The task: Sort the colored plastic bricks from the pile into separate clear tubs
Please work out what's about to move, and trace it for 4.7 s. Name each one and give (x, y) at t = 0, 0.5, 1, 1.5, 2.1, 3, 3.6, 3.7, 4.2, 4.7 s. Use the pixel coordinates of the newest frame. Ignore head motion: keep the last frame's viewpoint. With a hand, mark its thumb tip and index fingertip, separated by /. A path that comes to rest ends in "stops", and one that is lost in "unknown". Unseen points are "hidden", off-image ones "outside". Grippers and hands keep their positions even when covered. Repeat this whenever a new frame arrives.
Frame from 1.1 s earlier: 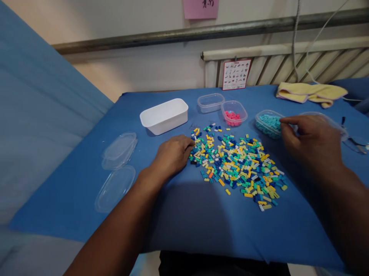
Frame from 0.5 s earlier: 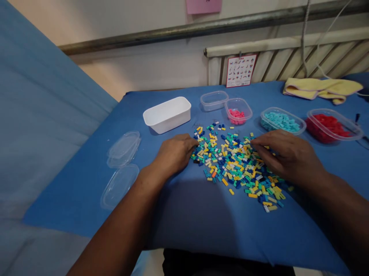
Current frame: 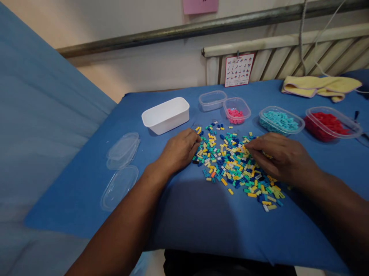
left hand: (198, 143)/(200, 144) (196, 144)/(199, 145) (207, 146)/(209, 144) (242, 167)/(236, 164) (242, 168)/(234, 164) (203, 142)/(205, 141) (201, 148)/(199, 150) (200, 148)/(199, 149) (235, 165)/(232, 164) (234, 164)/(233, 166)
right hand: (252, 153)/(246, 152) (250, 157)/(243, 154) (244, 164)/(237, 160) (238, 173)/(234, 170) (241, 166)/(237, 164) (246, 159)/(243, 158) (242, 165)/(236, 165) (242, 165)/(235, 166) (239, 166)/(235, 164) (234, 166)/(232, 161)

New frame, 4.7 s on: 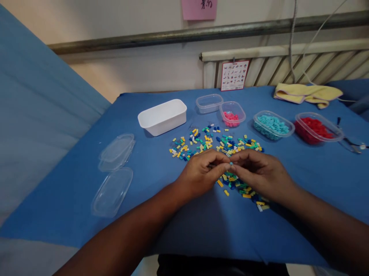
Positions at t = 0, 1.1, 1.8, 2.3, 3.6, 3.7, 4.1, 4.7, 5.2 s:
pile of mixed colored bricks: (227, 150) (227, 150) (234, 165) (234, 166) (225, 158) (225, 157) (230, 158) stops
left hand: (230, 166)/(229, 168) (198, 141)/(199, 140) (207, 158)/(210, 143) (209, 160)/(206, 141) (212, 162)/(208, 142) (206, 155)/(203, 138) (202, 151)/(199, 135) (182, 128)/(190, 127) (170, 124)/(191, 122)
right hand: (230, 168)/(227, 163) (289, 122)/(284, 118) (252, 150)/(246, 146) (250, 152)/(244, 148) (232, 192)/(218, 167) (232, 196)/(216, 171) (229, 223)/(211, 177) (226, 225)/(208, 182) (225, 220)/(209, 180)

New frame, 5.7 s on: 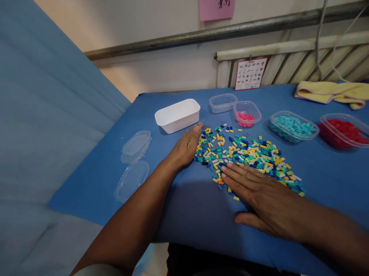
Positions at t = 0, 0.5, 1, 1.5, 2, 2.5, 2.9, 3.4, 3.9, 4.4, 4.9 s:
pile of mixed colored bricks: (244, 157) (238, 160) (238, 158) (239, 163) (240, 166) (239, 165) (238, 164) (241, 165) (238, 160) (239, 158) (244, 162)
left hand: (201, 129)/(204, 125) (233, 166)/(228, 145) (244, 196)/(240, 159) (223, 153)/(215, 134) (220, 147)/(213, 132) (219, 146)/(214, 133) (217, 143)/(214, 131) (220, 144)/(216, 132) (320, 237)/(319, 202) (260, 179)/(258, 156) (243, 159)/(238, 141)
right hand: (235, 219)/(220, 179) (240, 190)/(233, 156) (244, 191)/(237, 155) (247, 175)/(245, 143) (250, 167)/(248, 140) (249, 163)/(248, 139) (248, 163)/(244, 139) (258, 154)/(243, 140) (286, 129)/(252, 137) (286, 127)/(255, 137) (290, 121)/(257, 130)

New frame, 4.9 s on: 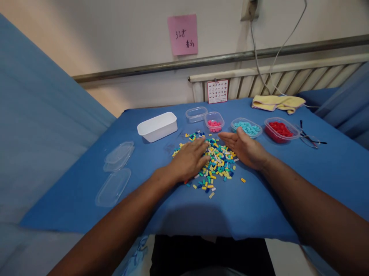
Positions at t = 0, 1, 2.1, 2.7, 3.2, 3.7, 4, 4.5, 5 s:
pile of mixed colored bricks: (212, 161) (210, 159) (207, 159) (208, 157) (204, 160) stops
left hand: (210, 159)/(209, 145) (194, 148)/(195, 138) (199, 161)/(205, 151) (200, 159)/(205, 157) (187, 143)/(192, 144) (186, 142)/(191, 142) (184, 140)/(188, 141) (180, 145)/(183, 145) (182, 152)/(185, 154)
right hand: (238, 126)/(219, 135) (225, 145)/(223, 146) (220, 165)/(209, 163) (218, 160)/(214, 160) (212, 153)/(209, 152) (224, 139)/(223, 136) (224, 139)/(225, 136) (221, 152)/(218, 151) (222, 156)/(217, 154)

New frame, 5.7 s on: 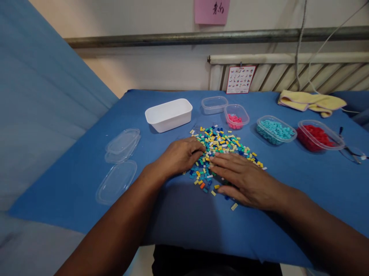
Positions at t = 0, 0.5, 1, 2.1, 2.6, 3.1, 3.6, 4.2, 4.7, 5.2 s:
left hand: (202, 153)/(206, 155) (199, 146)/(202, 146) (225, 175)/(225, 151) (200, 141)/(199, 130) (197, 133)/(198, 128) (192, 128)/(196, 131) (190, 125)/(197, 129) (189, 125)/(205, 127) (203, 134)/(211, 131) (203, 135)/(210, 131)
right hand: (220, 189)/(207, 170) (231, 187)/(219, 176) (236, 177)/(227, 168) (243, 162)/(235, 154) (220, 190)/(212, 185) (226, 184)/(214, 166) (244, 159)/(236, 144) (254, 151)/(237, 137) (264, 141)/(238, 135) unknown

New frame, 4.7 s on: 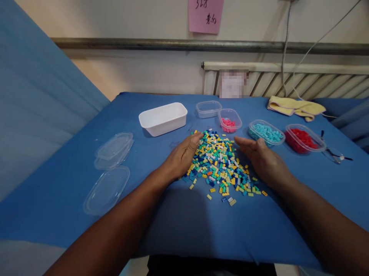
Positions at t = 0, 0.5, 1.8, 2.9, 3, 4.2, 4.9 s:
clear tub of light blue bricks: (266, 133) (266, 133) (264, 128) (261, 115) stops
clear tub of red bricks: (304, 140) (304, 140) (304, 140) (289, 126) (285, 123) (282, 118) (282, 118)
clear tub of pink bricks: (229, 121) (229, 121) (229, 121) (229, 121) (229, 121) (240, 115) (236, 118)
left hand: (199, 139)/(207, 136) (199, 140)/(205, 135) (200, 139)/(203, 140) (199, 137)/(202, 141) (197, 135)/(200, 140) (190, 128)/(196, 133) (199, 137)/(202, 143)

